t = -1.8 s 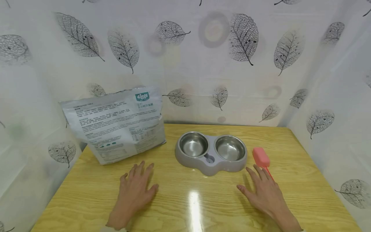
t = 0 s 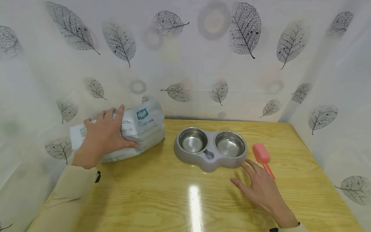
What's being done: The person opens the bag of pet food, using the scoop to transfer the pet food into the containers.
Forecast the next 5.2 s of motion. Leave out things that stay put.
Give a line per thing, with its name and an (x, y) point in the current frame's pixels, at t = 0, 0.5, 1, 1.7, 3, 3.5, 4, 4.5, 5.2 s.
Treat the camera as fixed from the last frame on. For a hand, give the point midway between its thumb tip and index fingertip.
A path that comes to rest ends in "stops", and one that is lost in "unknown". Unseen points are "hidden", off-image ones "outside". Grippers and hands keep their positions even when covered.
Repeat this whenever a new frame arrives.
teal and white pet food bag: (123, 132) (129, 142) (135, 138) (137, 142) (143, 148) stops
left hand: (131, 125) (140, 144) (144, 143) (146, 157) (163, 175) (165, 173) (164, 171) (166, 171) (163, 167)
right hand: (235, 170) (228, 171) (219, 175) (174, 162) (177, 168) (173, 169) (173, 167) (173, 168) (176, 173)

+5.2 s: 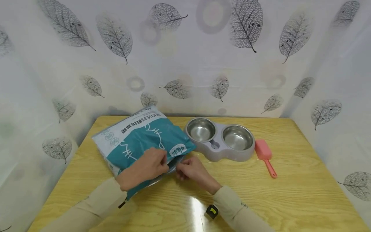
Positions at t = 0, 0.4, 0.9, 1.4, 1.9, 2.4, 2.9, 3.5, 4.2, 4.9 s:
pink plastic scoop: (264, 153) (264, 153) (264, 153) (264, 153) (264, 153) (264, 153) (264, 153) (264, 153) (265, 152) (272, 155)
left hand: (163, 166) (160, 160) (159, 156) (164, 162) (153, 143) (146, 123) (149, 129) (146, 126) stops
right hand: (176, 172) (179, 172) (185, 167) (188, 158) (186, 159) (181, 157) (186, 155) (236, 154) (269, 165) (276, 168)

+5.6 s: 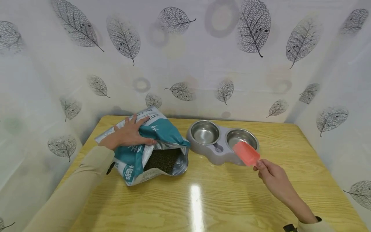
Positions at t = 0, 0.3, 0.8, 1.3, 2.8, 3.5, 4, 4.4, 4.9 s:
pink plastic scoop: (248, 155) (212, 166) (183, 168) (178, 165) (187, 150) (215, 134) (214, 129) (214, 130) (200, 152)
right hand: (255, 166) (220, 175) (192, 174) (185, 169) (197, 159) (220, 141) (219, 140) (219, 139) (209, 160)

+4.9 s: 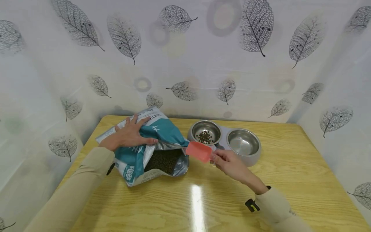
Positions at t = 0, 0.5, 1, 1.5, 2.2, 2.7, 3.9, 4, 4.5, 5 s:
pink plastic scoop: (201, 153) (185, 168) (181, 167) (178, 166) (180, 159) (187, 153) (216, 134) (216, 134) (216, 132) (216, 129)
right hand: (211, 161) (193, 172) (187, 171) (183, 170) (191, 168) (198, 162) (221, 141) stops

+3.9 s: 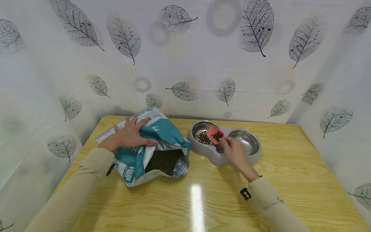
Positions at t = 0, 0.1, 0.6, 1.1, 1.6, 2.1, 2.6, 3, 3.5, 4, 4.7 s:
pink plastic scoop: (216, 135) (216, 135) (216, 132) (216, 130) (211, 137) (200, 155) (184, 166) (181, 157) (176, 166) stops
right hand: (221, 142) (221, 142) (220, 141) (221, 140) (218, 144) (209, 162) (192, 172) (186, 167) (181, 173) (182, 172) (186, 172)

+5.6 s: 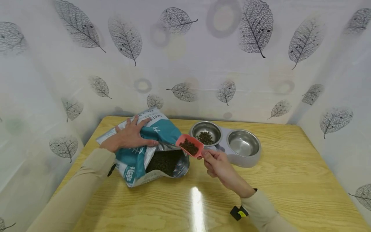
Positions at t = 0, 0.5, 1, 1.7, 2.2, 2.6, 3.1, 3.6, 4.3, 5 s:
pink plastic scoop: (191, 146) (216, 133) (217, 132) (216, 131) (211, 133) (196, 151) (185, 167) (183, 168) (178, 167) (177, 167)
right hand: (199, 155) (220, 140) (221, 141) (221, 141) (216, 142) (206, 156) (194, 171) (190, 175) (183, 172) (184, 172)

